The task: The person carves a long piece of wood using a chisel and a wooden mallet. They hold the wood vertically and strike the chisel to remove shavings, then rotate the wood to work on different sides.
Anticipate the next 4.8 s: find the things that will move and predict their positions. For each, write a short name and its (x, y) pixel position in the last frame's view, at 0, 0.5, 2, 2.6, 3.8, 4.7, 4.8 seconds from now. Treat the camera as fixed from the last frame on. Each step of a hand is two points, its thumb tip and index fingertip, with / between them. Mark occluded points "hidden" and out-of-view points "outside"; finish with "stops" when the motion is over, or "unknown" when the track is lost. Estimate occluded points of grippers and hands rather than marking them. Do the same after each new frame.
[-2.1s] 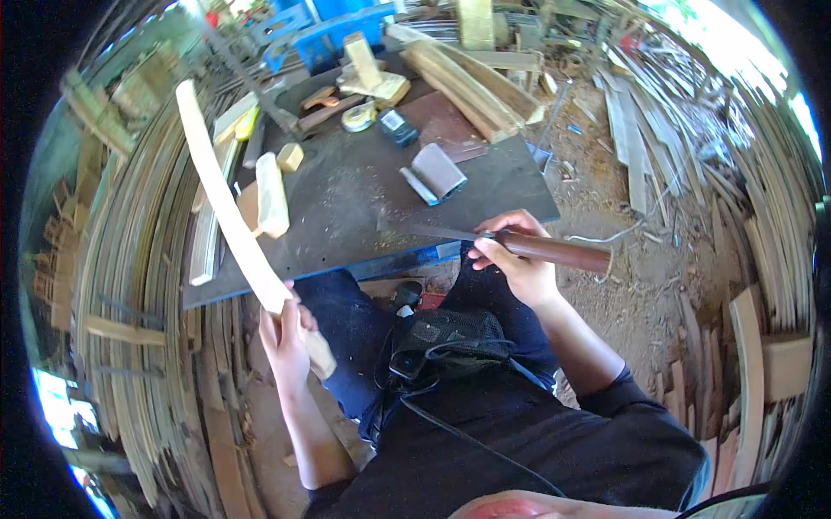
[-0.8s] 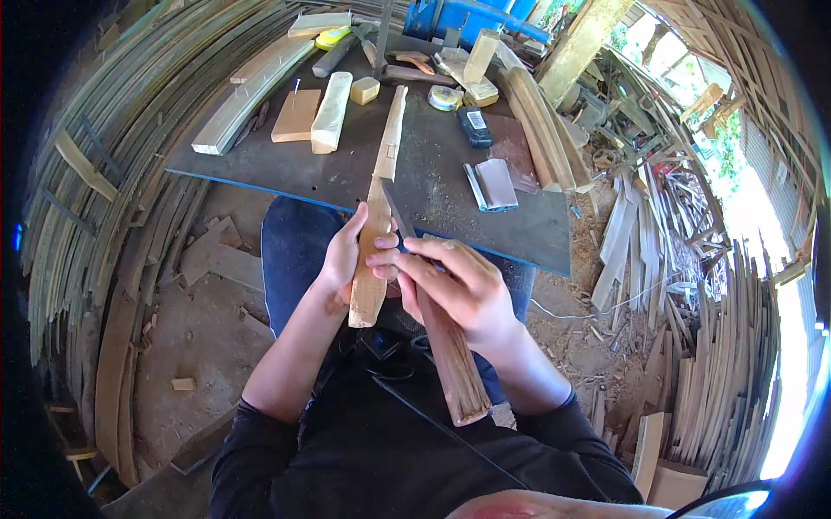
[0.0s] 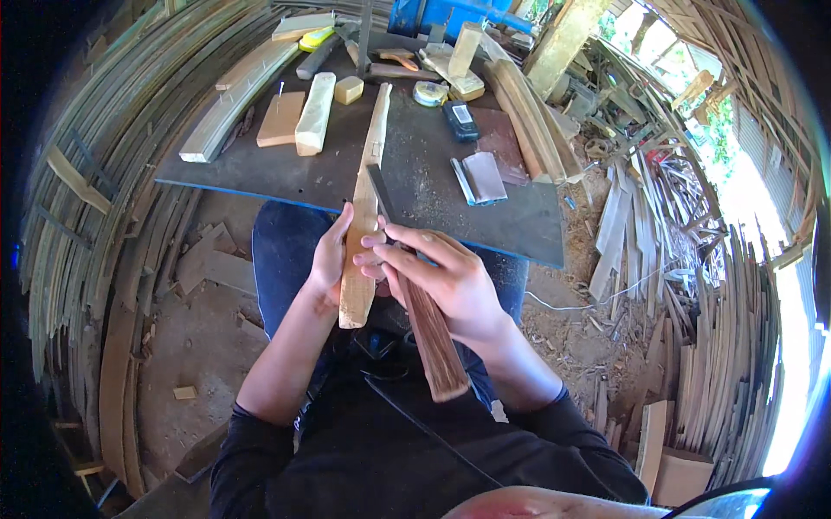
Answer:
long curved pale wooden piece: (366, 204) (384, 209) (395, 213) (392, 208) (394, 211) stops
chisel-like carving knife with brown wooden handle: (410, 283) (476, 284) (444, 239) (438, 198) (432, 209) (427, 183) (428, 183)
left hand: (347, 204)/(378, 223) (364, 221)/(393, 244) (376, 228)/(409, 246) (373, 223)/(407, 240) (377, 223)/(410, 239) (382, 225)/(416, 243) (381, 225)/(415, 244)
right hand: (394, 278)/(385, 246) (444, 301)/(459, 251) (426, 227)/(433, 220) (421, 194)/(428, 187) (419, 201)/(422, 195) (411, 180)/(417, 173) (412, 181)/(418, 175)

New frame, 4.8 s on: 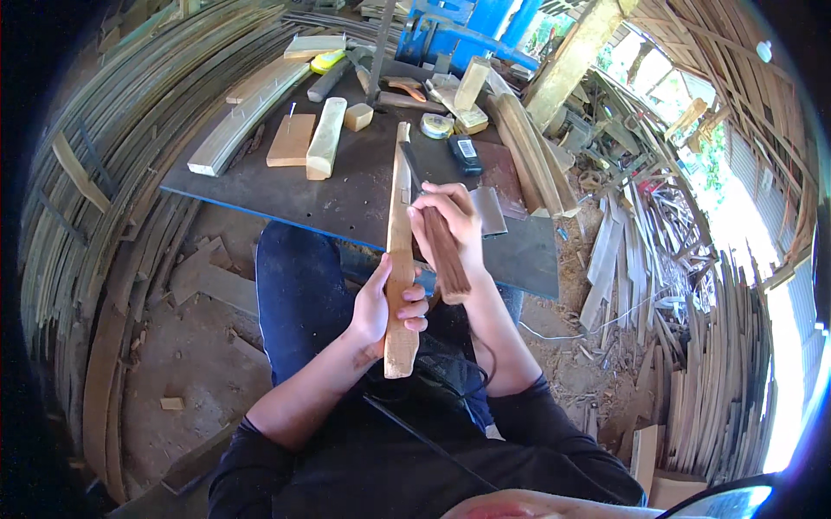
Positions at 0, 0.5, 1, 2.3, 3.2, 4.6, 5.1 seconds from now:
chisel-like carving knife with brown wooden handle: (431, 214) (424, 205) (430, 203) (420, 193) (452, 263) (429, 238) (423, 225)
left hand: (384, 253)/(416, 273) (384, 258)/(417, 277) (386, 260)/(418, 278) (385, 262)/(419, 281) (384, 266)/(419, 285) (376, 264)/(410, 283) (386, 264)/(426, 287)
right hand: (416, 212)/(423, 206) (411, 203)/(416, 197) (417, 199)/(422, 193) (407, 192)/(413, 186) (439, 252)/(444, 248) (415, 229)/(416, 211) (409, 220)/(412, 212)

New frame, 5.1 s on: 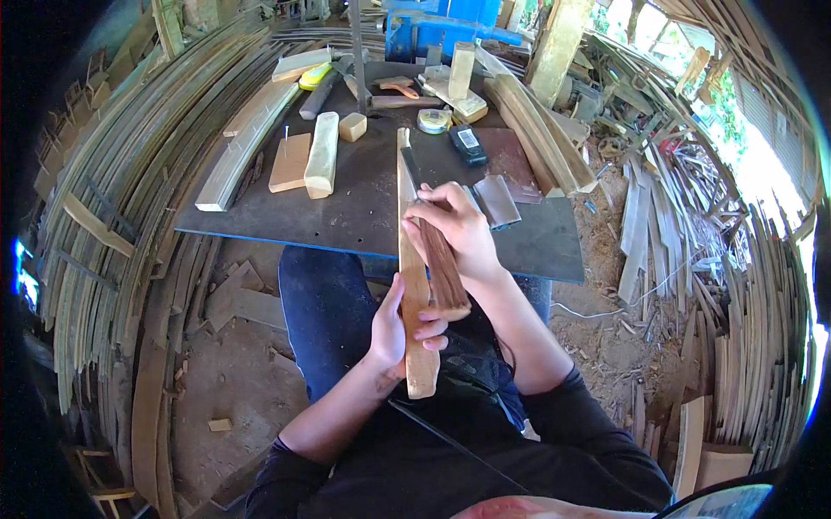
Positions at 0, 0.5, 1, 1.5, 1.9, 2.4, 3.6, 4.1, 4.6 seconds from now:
long curved pale wooden piece: (410, 254) (412, 257) (412, 256) (411, 256) (410, 258) (406, 258) (387, 244) stops
chisel-like carving knife with brown wooden handle: (428, 227) (431, 224) (436, 211) (430, 213) (436, 255) (433, 230) (443, 287) (420, 237) (416, 213)
left hand: (398, 271)/(441, 289) (398, 277)/(432, 292) (396, 274)/(434, 293) (397, 275)/(438, 290) (400, 275)/(435, 292) (391, 276)/(427, 292) (370, 260)/(404, 271) stops
right hand: (414, 224)/(414, 215) (416, 221)/(415, 211) (426, 205)/(424, 196) (419, 210)/(417, 199) (423, 250)/(423, 240) (420, 225)/(415, 215) (422, 283)/(418, 273) (409, 235)/(400, 223) (401, 205)/(399, 198)

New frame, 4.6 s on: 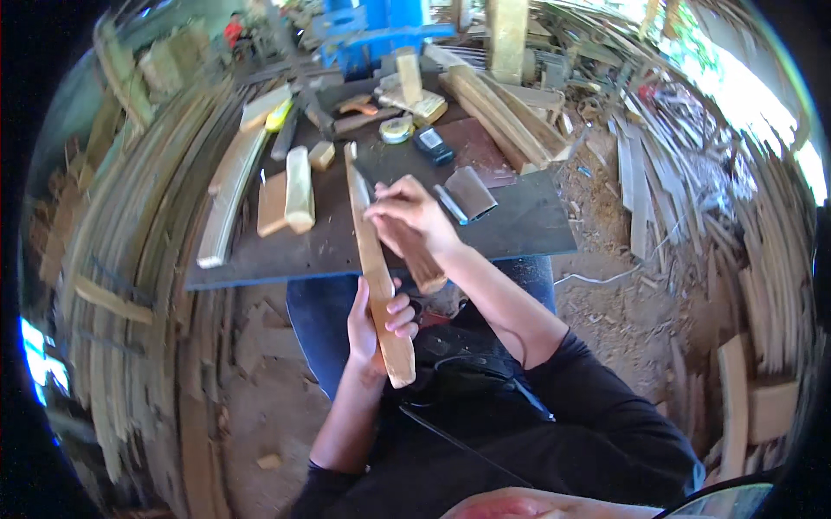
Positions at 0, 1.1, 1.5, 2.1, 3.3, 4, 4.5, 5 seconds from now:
long curved pale wooden piece: (371, 257) (333, 128) (355, 68) (373, 75) (355, 135) (367, 101) (378, 76) (365, 45)
chisel-like carving knife with brown wooden handle: (393, 224) (426, 207) (433, 204) (453, 180) hidden hidden (479, 103) (478, 109)
left hand: (360, 279)/(394, 282) (349, 242)/(332, 219) (384, 143)/(347, 124) (390, 152)/(369, 149) (375, 144)/(373, 139) (365, 104)/(389, 111) (372, 107)/(393, 110) (364, 109)/(386, 111)
right hand: (379, 220)/(374, 214) (399, 192)/(413, 193) (408, 190)/(419, 194) (419, 165)/(424, 169) (430, 98)/(429, 109) (434, 90)/(425, 116) (450, 103)/(447, 134) (453, 104)/(443, 133)

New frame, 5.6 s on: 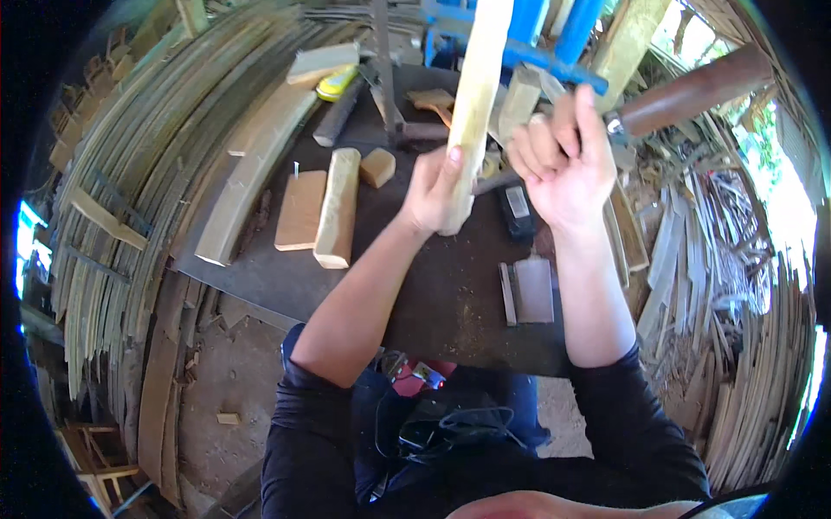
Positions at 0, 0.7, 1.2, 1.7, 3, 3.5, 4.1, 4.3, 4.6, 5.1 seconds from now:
long curved pale wooden piece: (480, 75) (463, 116) (460, 93) (462, 75) (470, 55) (470, 62) (476, 99) (474, 100) (469, 103) (477, 111)
chisel-like carving knife with brown wooden handle: (623, 122) (570, 150) (541, 132) (579, 135) (584, 103) (552, 106) (546, 106) (540, 107) (525, 109) (546, 111)
left hand: (454, 148)/(477, 170) (443, 151)/(482, 156) (472, 148)/(482, 130) (445, 140)/(472, 124) (441, 126)/(475, 154) (446, 119)/(478, 117) (454, 121)/(484, 116) stops
right hand: (594, 95)/(576, 150) (547, 96)/(512, 141) (531, 97)/(499, 129) (539, 100)/(515, 152) (561, 77)/(546, 123) (527, 83)/(509, 124) (513, 92)/(495, 131) (520, 89)/(497, 121) (511, 97)/(491, 131) (513, 97)/(493, 133)

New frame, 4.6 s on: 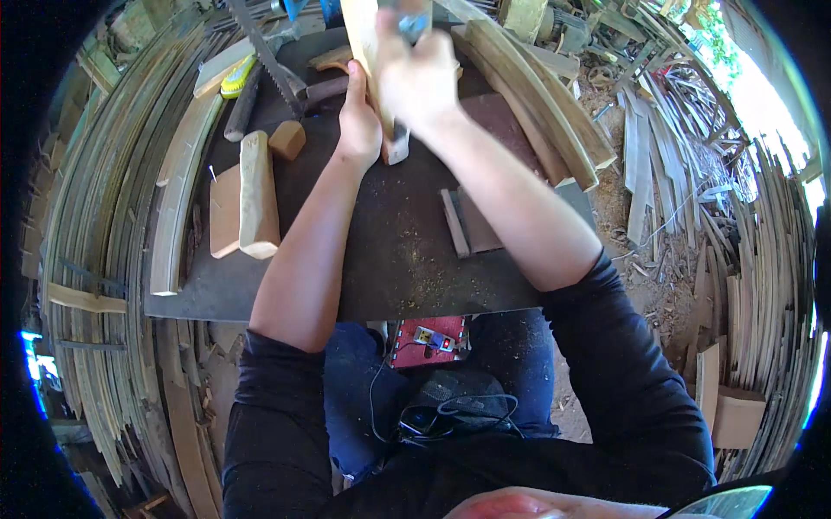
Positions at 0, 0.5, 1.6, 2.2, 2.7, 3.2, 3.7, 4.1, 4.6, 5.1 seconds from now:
long curved pale wooden piece: (364, 42) (374, 46) (367, 25) (384, 31) (375, 31) (382, 29) (379, 29) (383, 31) (402, 28) (394, 37)
chisel-like carving knife with brown wooden handle: (413, 21) (438, 15) (411, 29) (438, 23) (422, 27) (449, 13) (455, 8) outside outside outside
left hand: (358, 60)/(393, 51) (354, 62)/(389, 50) (356, 63)/(395, 49) (363, 58)/(406, 49) (356, 60)/(404, 52) (362, 60)/(405, 50) (361, 60)/(404, 51) (368, 58)/(407, 48) (383, 61)/(420, 56) (384, 60)/(422, 57)
right hand: (390, 13)/(386, 57) (394, 13)/(388, 58) (391, 16)/(391, 55) (398, 17)/(400, 64) (387, 17)/(383, 58) (413, 5)/(409, 50) outside/(414, 43) outside/(424, 38) outside/(416, 35) outside/(416, 21)

